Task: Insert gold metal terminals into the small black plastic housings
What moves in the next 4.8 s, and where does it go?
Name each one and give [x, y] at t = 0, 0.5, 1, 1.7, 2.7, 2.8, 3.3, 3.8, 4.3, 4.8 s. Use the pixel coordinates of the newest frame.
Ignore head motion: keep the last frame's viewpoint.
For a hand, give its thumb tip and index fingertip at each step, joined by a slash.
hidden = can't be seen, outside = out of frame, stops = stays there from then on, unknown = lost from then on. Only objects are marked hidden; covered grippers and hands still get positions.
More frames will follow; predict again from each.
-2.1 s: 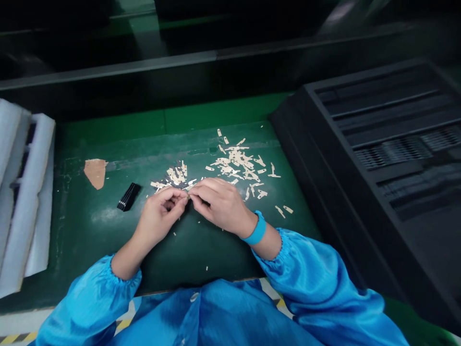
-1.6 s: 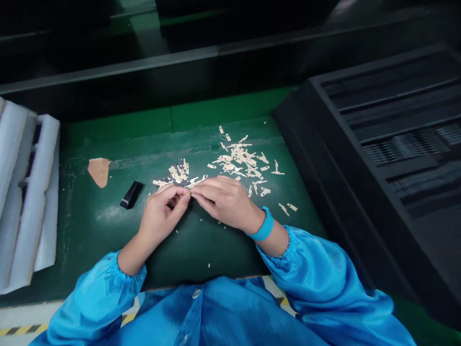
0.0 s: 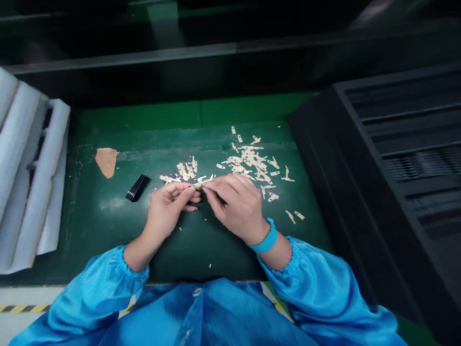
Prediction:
black plastic housing: hidden hidden hidden hidden [126, 187] [122, 185] [198, 194] stops
thin black and gold terminal strip: [200, 186] [201, 191] [202, 192] [205, 189] [210, 186] [211, 187] [205, 191] stops
left hand: [197, 189]/[196, 190] [196, 196]/[202, 195] [198, 197]/[202, 196] [189, 200]/[198, 199] [123, 189]/[124, 186] [123, 189]/[122, 186] [203, 204]/[204, 191] stops
right hand: [207, 189]/[204, 189] [207, 193]/[200, 196] [210, 192]/[206, 202] [215, 184]/[215, 195] [208, 192]/[210, 203] [207, 193]/[211, 204] [205, 197]/[209, 200] stops

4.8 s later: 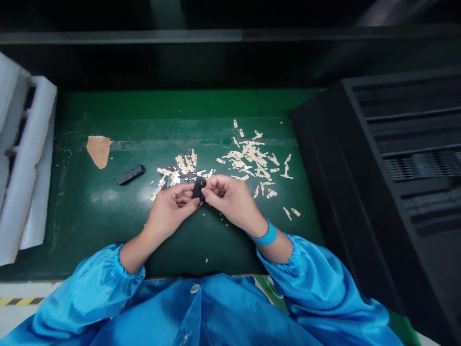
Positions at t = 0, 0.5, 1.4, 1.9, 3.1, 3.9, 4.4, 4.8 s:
thin black and gold terminal strip: [202, 184] [203, 184] [202, 186] [199, 187] [194, 197] hidden hidden hidden
left hand: [202, 201]/[202, 188] [202, 202]/[202, 191] [198, 194]/[202, 190] [202, 199]/[199, 194] [195, 194]/[195, 188] [192, 200]/[198, 189] [197, 191]/[191, 184] [187, 184]/[186, 188]
right hand: [204, 193]/[205, 195] [204, 192]/[207, 196] [203, 191]/[204, 195] [200, 192]/[200, 189] [202, 198]/[193, 199] [201, 198]/[197, 201] [199, 196]/[198, 190] [194, 199]/[200, 198]

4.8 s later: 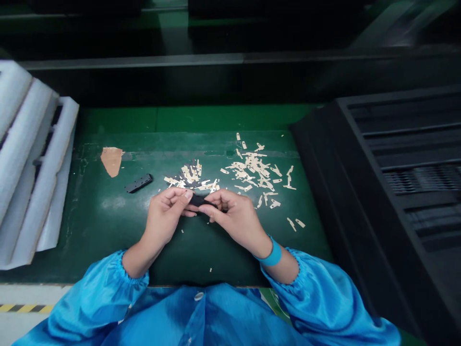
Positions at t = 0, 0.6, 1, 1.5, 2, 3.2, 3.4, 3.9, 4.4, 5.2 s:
black plastic housing: [201, 201] [195, 196] [204, 196] [198, 197] [200, 198] [193, 196] [199, 201] [204, 202] stops
left hand: [194, 193]/[193, 196] [199, 198]/[195, 197] [198, 196]/[192, 190] [201, 200]/[192, 198] [199, 202]/[189, 189] [203, 202]/[203, 192] [203, 210]/[208, 210] [204, 214]/[206, 192] [204, 214]/[210, 211] [209, 209]/[207, 214]
right hand: [200, 207]/[205, 206] [209, 203]/[197, 197] [207, 199]/[200, 188] [208, 200]/[199, 197] [208, 203]/[198, 195] [203, 204]/[200, 203] [206, 202]/[202, 204] [211, 207]/[209, 211] [214, 210]/[213, 211] [204, 200]/[195, 185]

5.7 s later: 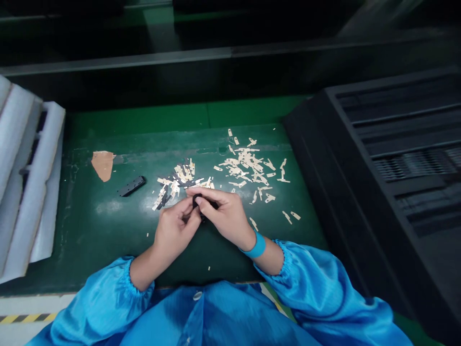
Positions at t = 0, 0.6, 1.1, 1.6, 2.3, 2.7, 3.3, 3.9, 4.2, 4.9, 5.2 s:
black plastic housing: [197, 202] [197, 202] [198, 204] [199, 213] [193, 245] stops
thin black and gold terminal strip: hidden hidden hidden hidden [187, 183] [176, 180] [191, 183] [197, 188] [195, 191] [199, 192] [195, 185]
left hand: [199, 209]/[202, 213] [204, 204]/[205, 199] [202, 207]/[208, 203] [198, 208]/[192, 209] [184, 187]/[184, 184] [172, 181]/[174, 184] [178, 182]/[179, 184] [199, 197]/[196, 190] [195, 195]/[197, 196] [196, 195]/[198, 197] [195, 192]/[193, 189]
right hand: [199, 200]/[188, 192] [203, 197]/[197, 190] [196, 199]/[196, 196] [199, 216]/[199, 213] [190, 248]/[199, 240] [200, 201]/[200, 204] [204, 187]/[199, 182] [202, 187]/[197, 189] [203, 195]/[197, 194] [209, 187]/[202, 191] [261, 157]/[254, 157]

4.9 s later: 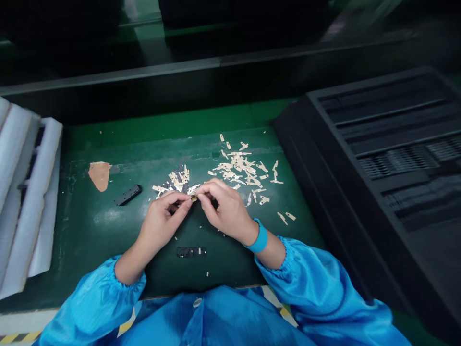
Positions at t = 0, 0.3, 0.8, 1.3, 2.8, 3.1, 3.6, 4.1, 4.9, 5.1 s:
left hand: [191, 202]/[193, 203] [190, 198]/[188, 196] [199, 204]/[192, 197] [192, 199]/[190, 201] [192, 203]/[196, 205] [189, 201]/[195, 200] [192, 205]/[198, 205] [189, 202]/[193, 202] [189, 202]/[194, 203] [190, 204]/[196, 205]
right hand: [202, 193]/[196, 197] [251, 161]/[246, 162] [200, 194]/[196, 202] [202, 197]/[196, 195] [203, 199]/[198, 204] [202, 198]/[195, 198] [202, 201]/[196, 206] stops

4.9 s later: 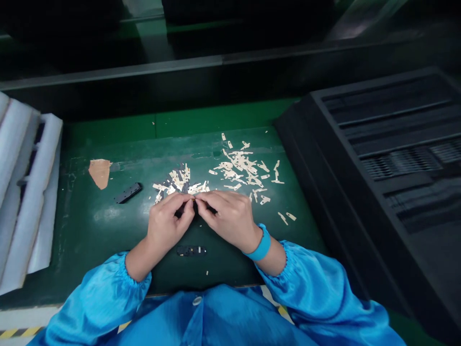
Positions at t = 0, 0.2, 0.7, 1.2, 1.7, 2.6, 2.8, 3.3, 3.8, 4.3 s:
black plastic housing: [129, 192] [129, 192] [129, 192] [129, 192] [129, 192] [127, 193] [122, 191] [182, 193] [201, 196] [200, 196]
thin black and gold terminal strip: [194, 198] [196, 199] [198, 196] [201, 199] [203, 205] [201, 200] [202, 201] [206, 195] [207, 187] [208, 187]
left hand: [190, 201]/[195, 202] [191, 203]/[197, 204] [188, 200]/[193, 199] [186, 216]/[195, 210] [195, 226]/[204, 220] [133, 194]/[126, 188] [131, 192]/[123, 190] [185, 197]/[182, 192] [206, 202]/[204, 192] [207, 203]/[204, 194]
right hand: [201, 200]/[196, 202] [203, 198]/[197, 203] [217, 188]/[212, 193] [208, 190]/[210, 206] [199, 202]/[205, 215] [204, 195]/[207, 203] [203, 195]/[208, 203] [206, 191]/[210, 198] stops

